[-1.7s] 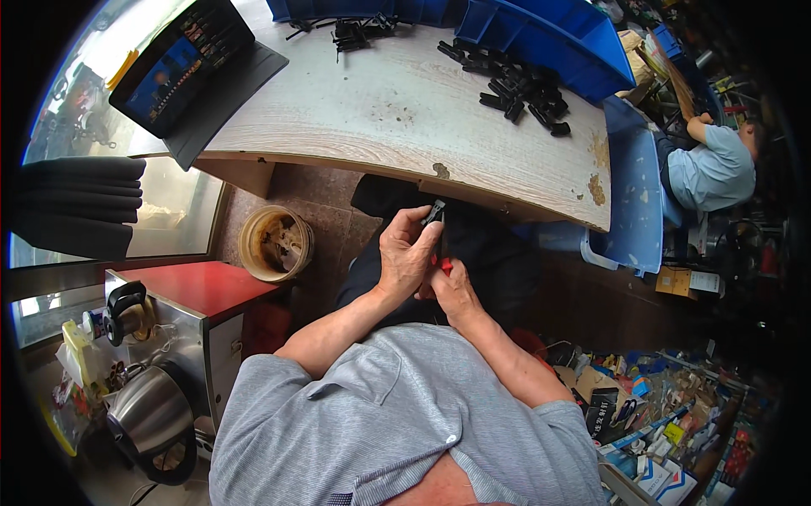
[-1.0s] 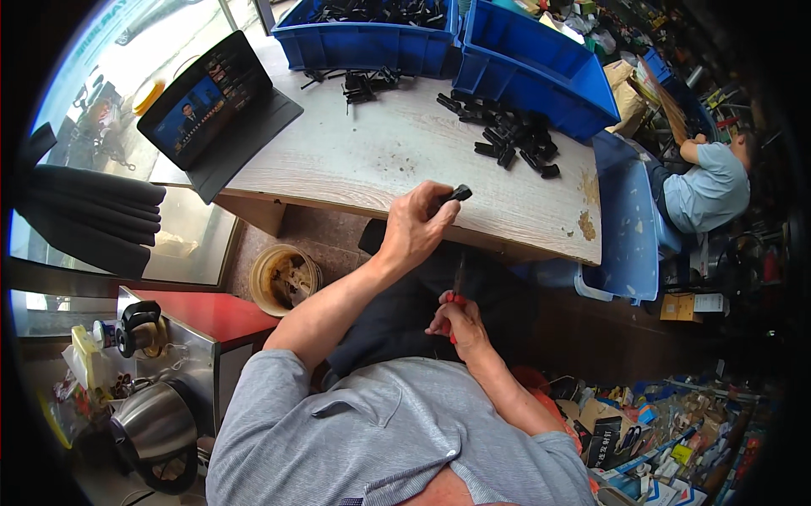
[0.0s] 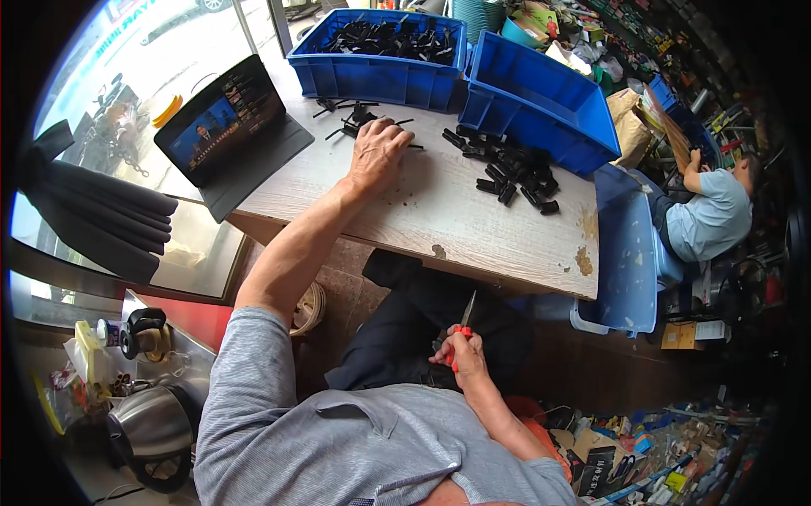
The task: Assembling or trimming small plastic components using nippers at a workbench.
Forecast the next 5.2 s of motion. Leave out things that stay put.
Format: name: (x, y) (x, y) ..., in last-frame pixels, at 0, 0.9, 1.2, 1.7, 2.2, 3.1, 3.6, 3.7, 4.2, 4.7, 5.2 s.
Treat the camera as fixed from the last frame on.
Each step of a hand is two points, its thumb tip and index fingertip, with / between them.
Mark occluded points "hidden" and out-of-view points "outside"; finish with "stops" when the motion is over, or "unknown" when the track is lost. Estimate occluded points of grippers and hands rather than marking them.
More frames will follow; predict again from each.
red-handled nippers: (464, 326) (463, 325) (463, 325) (469, 312) (479, 315) (470, 316) (460, 322) (466, 322) (466, 311) (463, 317) (451, 320)
black plastic component: hidden (377, 153) (364, 150) (431, 302) (450, 313) (447, 322) (437, 329) (440, 329) (431, 323) (433, 327) (425, 290)
left hand: (398, 149)/(410, 133) (376, 165)/(383, 147) (370, 154)/(369, 136) (437, 292)/(444, 276) (448, 302)/(455, 287) (448, 315)/(448, 319) (443, 318)/(442, 327) (444, 317)/(442, 324) (426, 336)/(439, 312) (434, 336)/(432, 323) (425, 297)/(424, 287)
right hand: (452, 331)/(447, 333) (449, 331)/(448, 334) (449, 328)/(446, 337) (458, 310)/(448, 316) (460, 314)/(458, 313) (451, 322)/(453, 323) (443, 326)/(446, 332) (445, 324)/(447, 330) (448, 309)/(447, 316) (444, 316)/(443, 320) (436, 331)/(431, 324)

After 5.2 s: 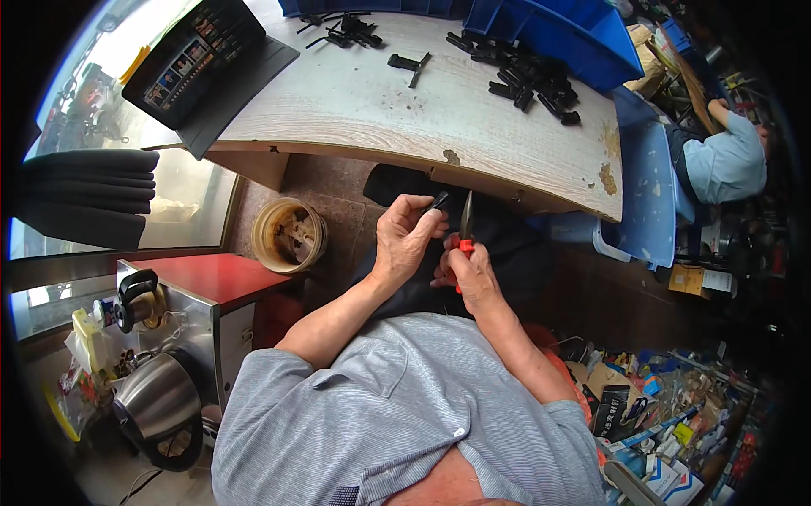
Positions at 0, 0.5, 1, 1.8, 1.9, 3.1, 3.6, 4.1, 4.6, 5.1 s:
red-handled nippers: (465, 239) (455, 242) (455, 245) (480, 241) (481, 241) (480, 242) (497, 238) (482, 240) (480, 242) (474, 239)
black plastic component: (436, 205) (443, 196) (444, 199) (530, 95) (529, 79) hidden hidden hidden hidden hidden
black plastic component: (403, 63) (403, 63) (403, 63) (403, 63) (403, 63) (425, 80) (467, 213) (461, 239) (465, 244) (450, 250)
left hand: (436, 213)/(434, 202) (441, 204)/(439, 196) (444, 208)/(440, 200) (527, 99)/(518, 86) (537, 87)/(526, 72) (430, 87)/(411, 78) (454, 222)/(462, 210) (453, 243)/(458, 212) (454, 233)/(462, 237) (448, 235)/(443, 248)
right hand: (449, 252)/(443, 245) (437, 256)/(437, 244) (438, 255)/(433, 251) (467, 248)/(462, 248) (467, 251)/(463, 248) (465, 247)/(462, 252) (482, 231)/(474, 240) (465, 242)/(464, 243) (466, 244)/(458, 257) (455, 243)/(452, 253)

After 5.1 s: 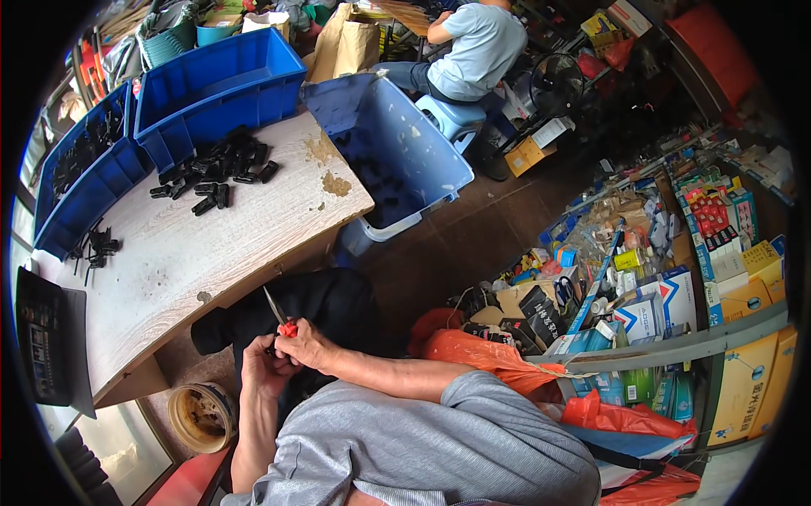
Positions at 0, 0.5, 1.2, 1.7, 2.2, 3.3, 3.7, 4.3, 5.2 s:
red-handled nippers: (285, 325) (289, 328) (287, 316) (290, 313) (283, 333) (290, 331) (294, 317) (303, 320) (306, 319)
black plastic component: (274, 350) (277, 352) (271, 345) (263, 334) (231, 319) (245, 311) (221, 262) hidden hidden
left hand: (269, 337)/(274, 350) (273, 338)/(275, 348) (278, 360)/(268, 335) (273, 341)/(264, 334) (241, 321)/(238, 314) (257, 317)/(251, 311) (231, 264)/(224, 261) (109, 264)/(102, 250) (129, 245)/(121, 228)
right hand: (275, 341)/(281, 349) (280, 341)/(287, 353) (272, 325)/(280, 339) (279, 324)/(282, 329) (279, 350)/(276, 350) (280, 343)/(289, 356) (284, 333)/(284, 332) (293, 332)/(296, 335) (294, 329)/(302, 340)

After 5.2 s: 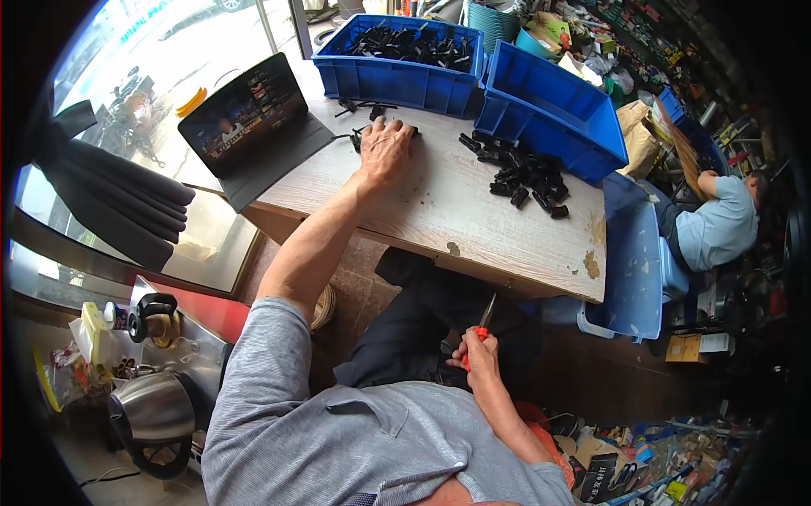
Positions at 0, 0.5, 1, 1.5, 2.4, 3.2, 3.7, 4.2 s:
red-handled nippers: (482, 329) (485, 322) (494, 315) (491, 318) (477, 318) (484, 313) (477, 312) (477, 312)
black plastic component: (412, 132) (448, 171) (462, 239) (464, 314) (456, 320) (451, 315) (446, 325) (443, 287)
left hand: (403, 147)/(407, 129) (438, 178)/(442, 169) (460, 246)/(459, 237) (458, 306)/(463, 301) (457, 313)/(454, 319) (445, 320)/(455, 307) (441, 337)/(451, 314) (440, 294)/(440, 285)
right hand: (467, 327)/(463, 339) (471, 321)/(471, 330) (477, 317)/(475, 318) (470, 319)/(474, 312) (459, 323)/(460, 322) (466, 309)/(465, 319) (459, 309)/(459, 318) (462, 318)/(457, 320)

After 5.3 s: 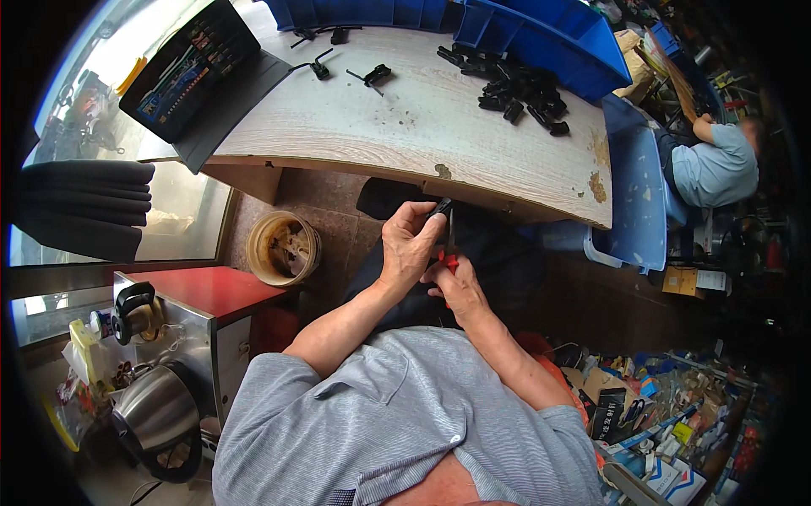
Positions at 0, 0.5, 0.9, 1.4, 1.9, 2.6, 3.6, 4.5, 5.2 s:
red-handled nippers: (450, 254) (456, 260) (457, 255) (473, 258) (474, 250) (484, 248) (476, 252) (470, 260) (473, 245)
black plastic component: (376, 75) (376, 75) (376, 75) (385, 88) (395, 103) (453, 251) (454, 257) (445, 267) (438, 261)
left hand: (440, 216)/(437, 208) (445, 222)/(443, 215) (445, 208)/(441, 201) (417, 79)/(419, 50) (402, 112)/(399, 102) (453, 225)/(449, 236) (451, 247)/(461, 249) (450, 254)/(451, 266) (437, 276)/(443, 245)
right hand: (435, 266)/(429, 258) (439, 267)/(436, 275) (443, 266)/(438, 266) (457, 263)/(454, 264) (456, 254)/(455, 262) (463, 252)/(465, 245) (457, 259)/(455, 261) (451, 261)/(454, 266) (455, 244)/(455, 249)

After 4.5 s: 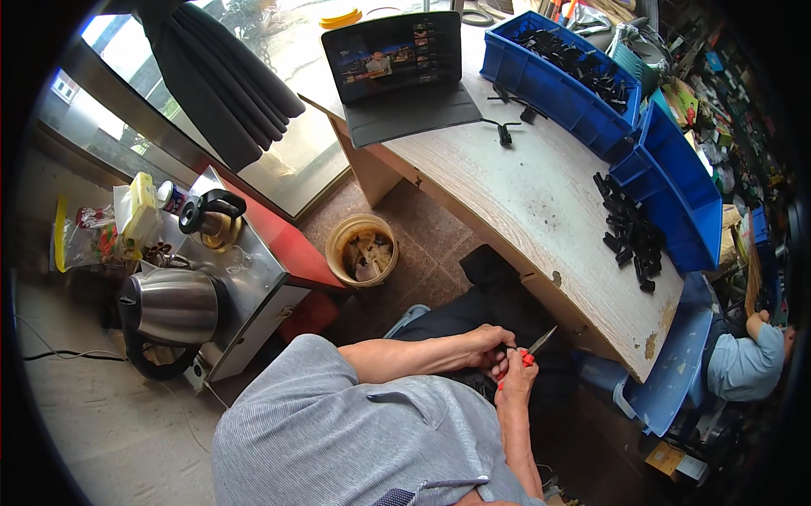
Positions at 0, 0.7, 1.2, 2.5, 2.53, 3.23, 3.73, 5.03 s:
red-handled nippers: (526, 355) (537, 345) (531, 349) (515, 342) (515, 342) (514, 346) (528, 345) (546, 349)
black plastic component: (506, 350) (506, 343) (503, 353) (531, 304) (531, 304) (531, 308) (562, 302) hidden
black plastic component: (504, 135) (504, 135) (504, 135) (504, 135) (504, 135) (504, 135) (504, 135) (523, 310)
left hand: (512, 342)/(508, 352) (498, 354)/(516, 333) (495, 369)/(515, 346) (526, 311)/(526, 303) (526, 311)/(527, 303) (526, 314)/(525, 307) (554, 306)/(553, 295) (525, 317)/(530, 305)
right hand: (511, 348)/(511, 353) (523, 337)/(520, 341) (519, 340)/(515, 343) (498, 345)/(500, 333) (499, 343)/(499, 333) (496, 347)/(493, 342) (516, 343)/(508, 345) (528, 346)/(528, 341)

